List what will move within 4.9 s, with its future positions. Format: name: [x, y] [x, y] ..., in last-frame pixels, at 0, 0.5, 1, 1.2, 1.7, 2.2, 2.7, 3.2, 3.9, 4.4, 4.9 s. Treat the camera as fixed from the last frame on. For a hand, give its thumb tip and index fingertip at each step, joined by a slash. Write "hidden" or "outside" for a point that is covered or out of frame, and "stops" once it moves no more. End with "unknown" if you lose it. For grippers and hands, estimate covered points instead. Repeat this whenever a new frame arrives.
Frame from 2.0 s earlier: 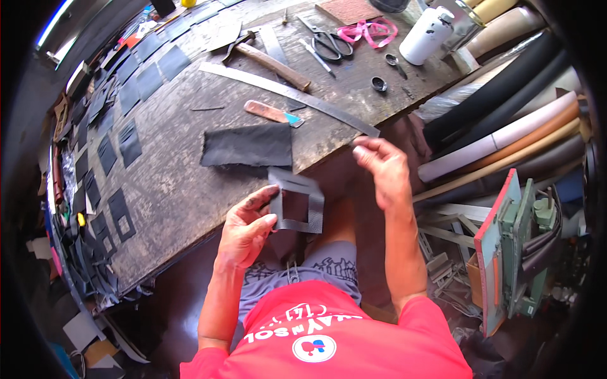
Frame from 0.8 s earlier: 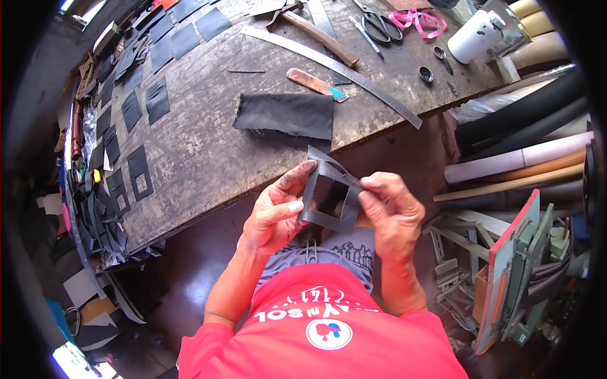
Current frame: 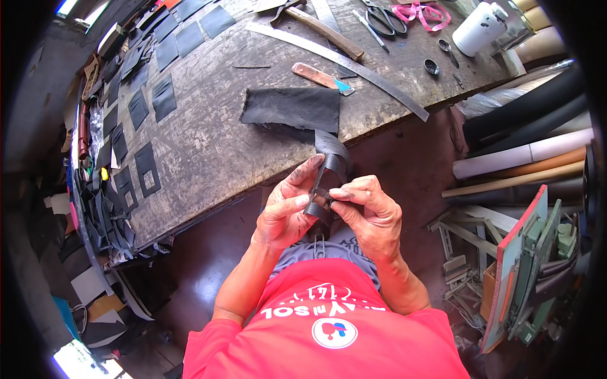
black leather wallet panel with window cutout: [329, 175] [327, 173] [327, 173] [328, 174] [329, 173] [329, 175] [327, 176] [331, 171] [292, 157] [294, 161] [298, 156]
small thin applicator stick: [324, 194] [326, 191] [320, 202] [328, 189] [322, 195] [333, 178] [331, 180] [325, 200] [432, 109] [431, 70] [440, 79]
left hand: [305, 200]/[319, 156] [302, 200]/[317, 155] [300, 202]/[318, 155] [303, 201]/[320, 155] [303, 199]/[320, 155] [302, 202]/[321, 157] [300, 200]/[319, 156] [304, 199]/[324, 154] [256, 146]/[264, 141] [260, 167]/[264, 153] [266, 166]/[277, 143]
right hand: [333, 208]/[337, 192] [335, 206]/[336, 193] [334, 212]/[331, 200] [338, 205]/[337, 192] [337, 204]/[335, 192] [340, 193]/[342, 179] [342, 197]/[342, 183] [341, 210]/[339, 198] [435, 114]/[438, 107] [437, 71]/[437, 68] [443, 85]/[442, 81]

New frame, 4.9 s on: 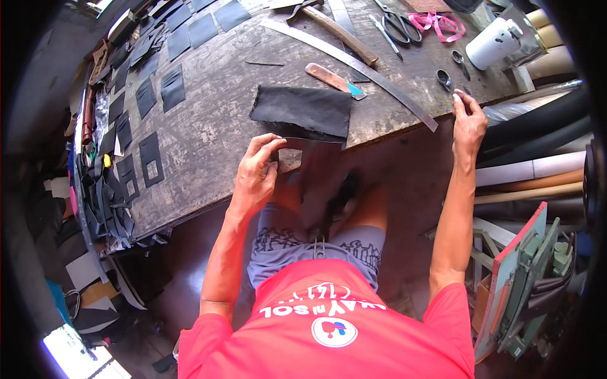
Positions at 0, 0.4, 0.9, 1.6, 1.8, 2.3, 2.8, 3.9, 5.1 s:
black leather wallet panel with window cutout: [305, 157] [301, 160] [319, 179] [334, 193] [334, 192] stops
small thin applicator stick: [451, 90] [326, 153] [339, 177] [348, 177] [344, 183] [348, 179] [340, 189] [335, 193] [348, 182]
left hand: [272, 165]/[285, 142] [277, 165]/[281, 147] [308, 187]/[312, 153] [317, 196]/[328, 159] [318, 196]/[330, 158] [320, 196]/[332, 159] [321, 193]/[332, 155] [317, 193]/[331, 156] [315, 195]/[332, 155]
right hand: [454, 97]/[453, 92] [337, 161]/[336, 151] [347, 188]/[347, 173] [350, 188]/[353, 174] [346, 192]/[349, 179] [350, 188]/[354, 177] [345, 198]/[349, 188] [344, 204]/[346, 193] [355, 194]/[362, 182]

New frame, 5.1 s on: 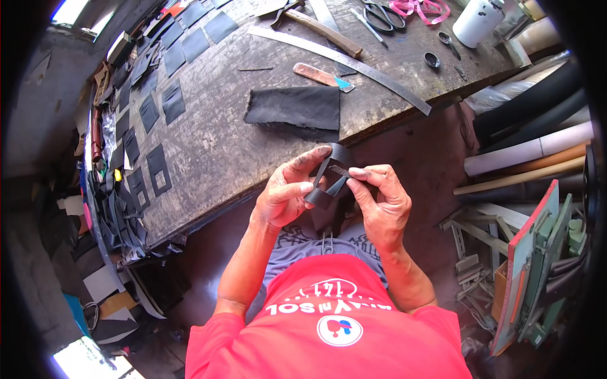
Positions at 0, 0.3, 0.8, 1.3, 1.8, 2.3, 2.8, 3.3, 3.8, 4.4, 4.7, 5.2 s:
black leather wallet panel with window cutout: [327, 179] [327, 179] [330, 180] [331, 186] [349, 151] [324, 182] [323, 189] [323, 190] [329, 196] stops
small thin applicator stick: [340, 171] [341, 166] [343, 167] [351, 183] [375, 144] [446, 73] [436, 63] [375, 145] [344, 161] [333, 169] [338, 167] [329, 182]
left hand: [310, 187]/[324, 148] [309, 188]/[323, 148] [314, 190]/[324, 147] [317, 191]/[339, 152] [325, 168]/[314, 129] [311, 174]/[314, 146] [316, 182]/[321, 157] [307, 182]/[315, 150] [308, 188]/[322, 153] stops
right hand: [350, 184]/[354, 171] [345, 180]/[348, 167] [348, 179]/[351, 169] [361, 179]/[355, 168] [384, 151]/[383, 137] [450, 83]/[450, 78] [441, 65]/[442, 62] [390, 153]/[391, 142] [348, 178]/[355, 164] [342, 185]/[347, 171] [345, 185]/[350, 171] [345, 191]/[343, 179]

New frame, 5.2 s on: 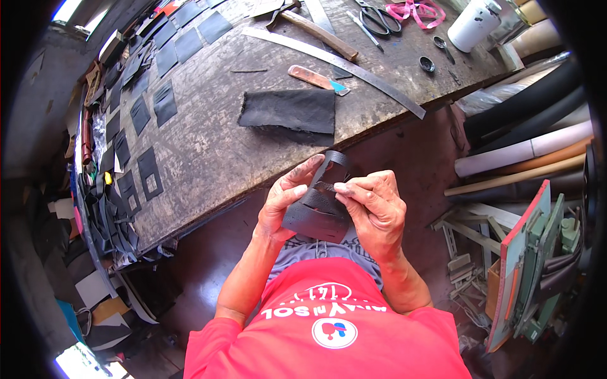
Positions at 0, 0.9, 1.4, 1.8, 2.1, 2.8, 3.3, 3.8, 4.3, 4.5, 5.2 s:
black leather wallet panel with window cutout: [320, 201] [321, 203] [320, 204] [321, 202] [322, 203] [326, 198] [260, 181] [227, 155] [225, 160] [223, 160] [227, 172]
small thin applicator stick: [328, 188] [340, 180] [337, 177] [340, 175] [341, 179] [344, 166] [439, 95] [436, 81] stops
black rectangular cloth: [287, 111] [287, 111] [287, 111] [287, 111] [287, 111] [287, 111] [287, 111] [276, 110] [273, 135] [260, 132] [248, 138]
left hand: [303, 190]/[318, 155] [305, 192]/[320, 156] [302, 193]/[318, 157] [304, 194]/[319, 157] [307, 193]/[321, 156] [315, 189]/[321, 159] [242, 178]/[241, 144] [207, 153]/[197, 128] [218, 161]/[199, 140] [217, 165]/[201, 148] [219, 170]/[208, 157]
right hand: [342, 195]/[340, 184] [346, 194]/[348, 180] [342, 193]/[346, 179] [346, 188]/[351, 175] [346, 189]/[352, 176] [358, 179]/[355, 166] [436, 101]/[441, 96] [296, 124]/[294, 98] [253, 148]/[239, 129] [240, 145]/[226, 128] [232, 151]/[216, 139]

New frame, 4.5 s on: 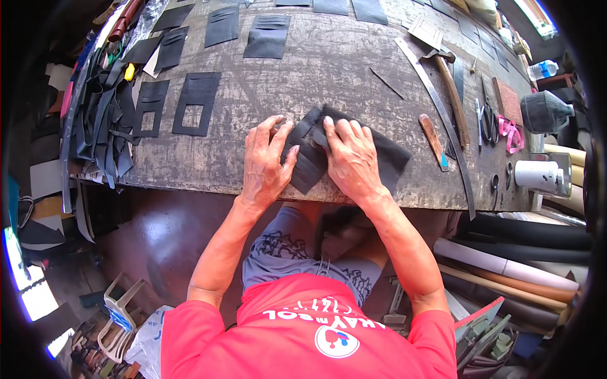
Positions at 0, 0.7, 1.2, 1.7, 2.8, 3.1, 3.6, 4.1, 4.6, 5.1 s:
black leather wallet panel with window cutout: [306, 150] [300, 163] [307, 145] [311, 149] [315, 150] [312, 149] [312, 150] [290, 145] [289, 138] [269, 130]
small thin applicator stick: [495, 199] [495, 199] [495, 199] [495, 199] [495, 199] [495, 199] [495, 199] [495, 199] [492, 187] [494, 183]
black rectangular cloth: [365, 152] [348, 147] [356, 168] [378, 156] [376, 114] [392, 179] [385, 161] [388, 151] stops
left hand: [293, 148]/[292, 120] [291, 153]/[290, 133] [290, 153]/[289, 135] [288, 153]/[288, 134] [286, 153]/[289, 135] [284, 153]/[287, 137] [294, 151]/[287, 131] [277, 151]/[274, 126] [274, 135]/[275, 127] [252, 132]/[254, 124]
right hand: [332, 145]/[330, 119] [319, 145]/[311, 121] [338, 176]/[321, 149] [362, 163]/[346, 134] [368, 139]/[351, 105] [368, 184]/[359, 156] [363, 175]/[357, 144] [439, 181]/[454, 158] [489, 188]/[494, 184] [493, 187]/[494, 183]

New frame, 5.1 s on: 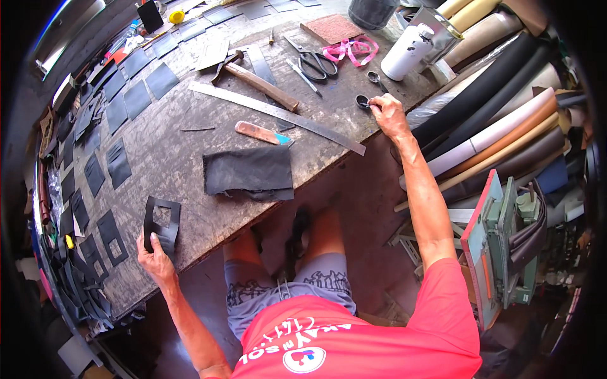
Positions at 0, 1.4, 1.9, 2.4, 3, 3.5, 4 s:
black leather wallet panel with window cutout: [161, 225] [253, 188] [252, 187] [249, 189] [247, 187] [248, 189] [246, 192]
small thin applicator stick: [367, 103] [263, 165] [258, 168] [255, 177] [251, 181] [348, 122] [369, 103]
left hand: [151, 234]/[150, 228] [242, 198]/[245, 181] [241, 197]/[245, 181] [242, 196]/[244, 181] [241, 196]/[244, 181] [235, 197]/[232, 178] [227, 199]/[224, 186]
right hand: [372, 106]/[370, 102] [277, 170]/[274, 162] [274, 174]/[270, 165] [273, 179]/[267, 171] [267, 184]/[262, 177] [350, 127]/[351, 121] [375, 104]/[374, 101]

